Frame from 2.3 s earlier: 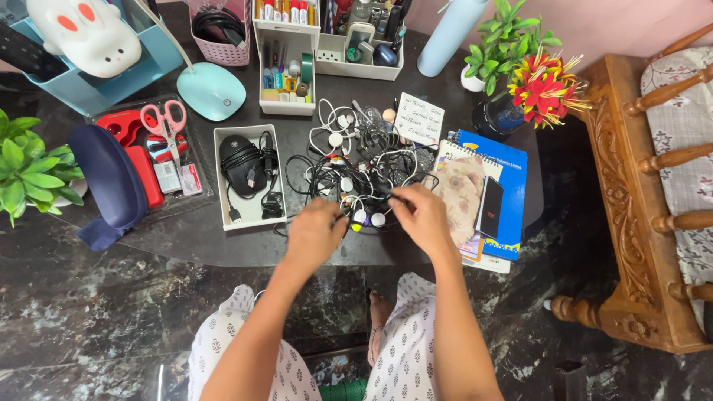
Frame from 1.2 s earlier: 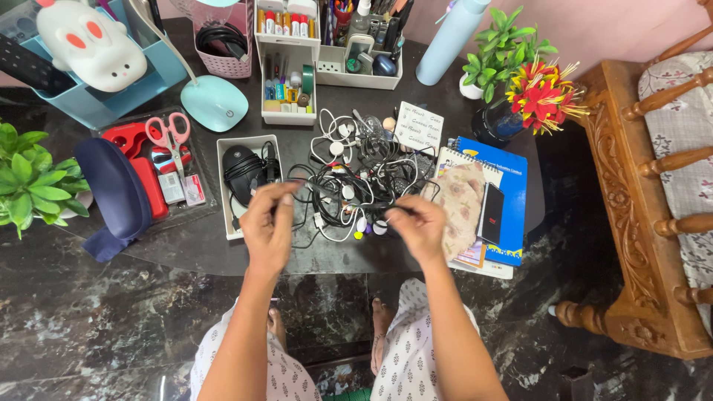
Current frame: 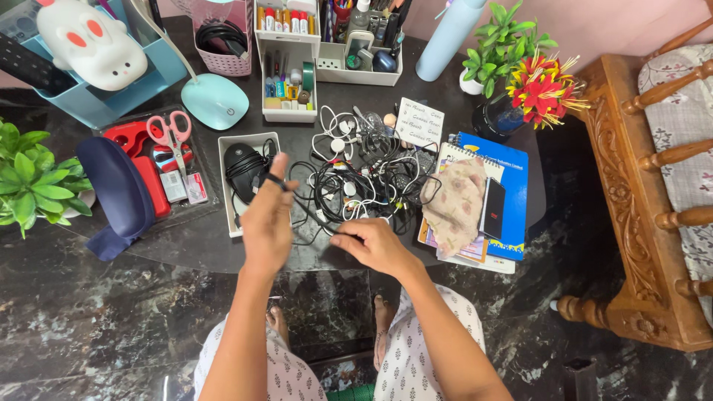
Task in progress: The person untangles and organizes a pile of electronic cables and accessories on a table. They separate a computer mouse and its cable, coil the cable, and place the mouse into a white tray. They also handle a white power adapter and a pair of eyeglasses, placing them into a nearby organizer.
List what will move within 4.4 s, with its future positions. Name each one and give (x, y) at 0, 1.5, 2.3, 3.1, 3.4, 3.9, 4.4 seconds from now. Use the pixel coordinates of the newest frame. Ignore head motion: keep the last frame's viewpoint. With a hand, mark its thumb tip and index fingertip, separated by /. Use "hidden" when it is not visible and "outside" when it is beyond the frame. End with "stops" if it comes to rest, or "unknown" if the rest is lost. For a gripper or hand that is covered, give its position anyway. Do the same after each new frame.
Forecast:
black power adapter with thin cord: hidden (378, 190) (378, 190) (368, 186) (367, 193) (440, 193) (370, 188)
tangle of black and white cables: (362, 176) (362, 162) (352, 155) (353, 150) (359, 150) (359, 157) (364, 169)
thick black cable: (312, 209) (334, 177) (289, 147) (300, 146) (312, 151) (364, 159) hidden
left hand: (287, 191)/(293, 184) (334, 208)/(337, 202) (298, 160)/(300, 164) (307, 160)/(307, 164) (318, 167)/(311, 168) (356, 198)/(347, 202) (371, 202)/(366, 175)
right hand: (334, 241)/(342, 239) (391, 196)/(386, 173) (392, 217)/(384, 209) (367, 203)/(378, 169) (368, 210)/(373, 178) (468, 204)/(429, 177) (385, 189)/(379, 183)

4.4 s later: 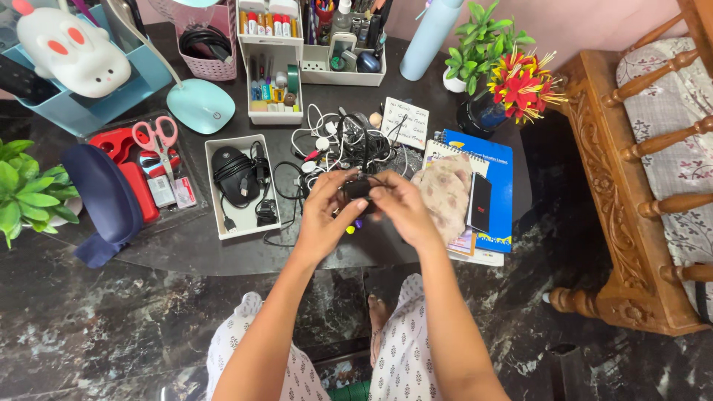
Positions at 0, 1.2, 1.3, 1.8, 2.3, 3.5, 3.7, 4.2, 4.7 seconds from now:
black power adapter with thin cord: (356, 188) (365, 231) (368, 239) (313, 186) (316, 191) (353, 208) (345, 210) (303, 188) (321, 224)
left hand: (359, 202)/(353, 176) (363, 242)/(370, 216) (365, 248)/(372, 224) (305, 196)/(295, 176) (304, 192)/(301, 186) (351, 221)/(341, 193) (345, 217)/(341, 193) (308, 191)/(300, 180) (327, 227)/(317, 210)
right hand: (372, 190)/(367, 184) (387, 195)/(390, 189) (386, 192)/(387, 188) (359, 224)/(367, 224) (360, 234)/(367, 231) (367, 215)/(364, 192) (359, 215)/(356, 195) (338, 232)/(332, 227) (348, 205)/(353, 216)

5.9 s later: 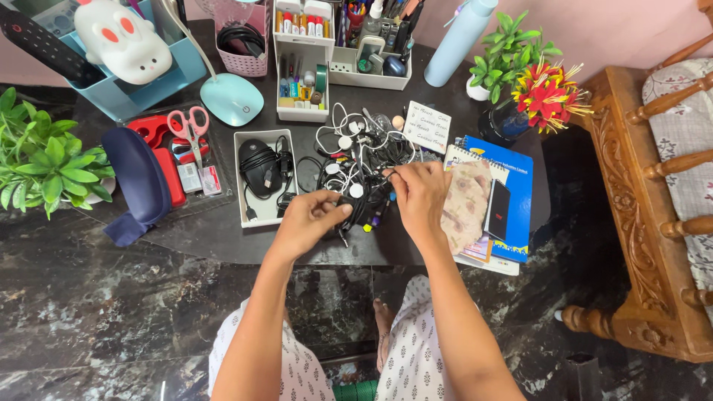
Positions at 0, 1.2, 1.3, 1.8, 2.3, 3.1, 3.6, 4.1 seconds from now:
black power adapter with thin cord: (351, 212) (274, 168) (268, 168) (344, 207) (364, 196) (156, 207) (362, 209) (362, 209)
tangle of black and white cables: (365, 167) (365, 167) (365, 167) (365, 167) (365, 167) (365, 167) (373, 157) (378, 153)
left hand: (347, 211)/(341, 200) (258, 174)/(282, 164) (247, 172)/(275, 164) (329, 184)/(347, 192) (350, 179)/(369, 192) (121, 195)/(165, 193) (346, 190)/(336, 163) (371, 180)/(364, 189)
right hand: (394, 176)/(393, 176) (368, 226)/(358, 182) (351, 235)/(350, 190) (408, 169)/(395, 160) (387, 228)/(371, 218) (383, 177)/(399, 144) (377, 173)/(374, 159) (373, 183)/(390, 151)

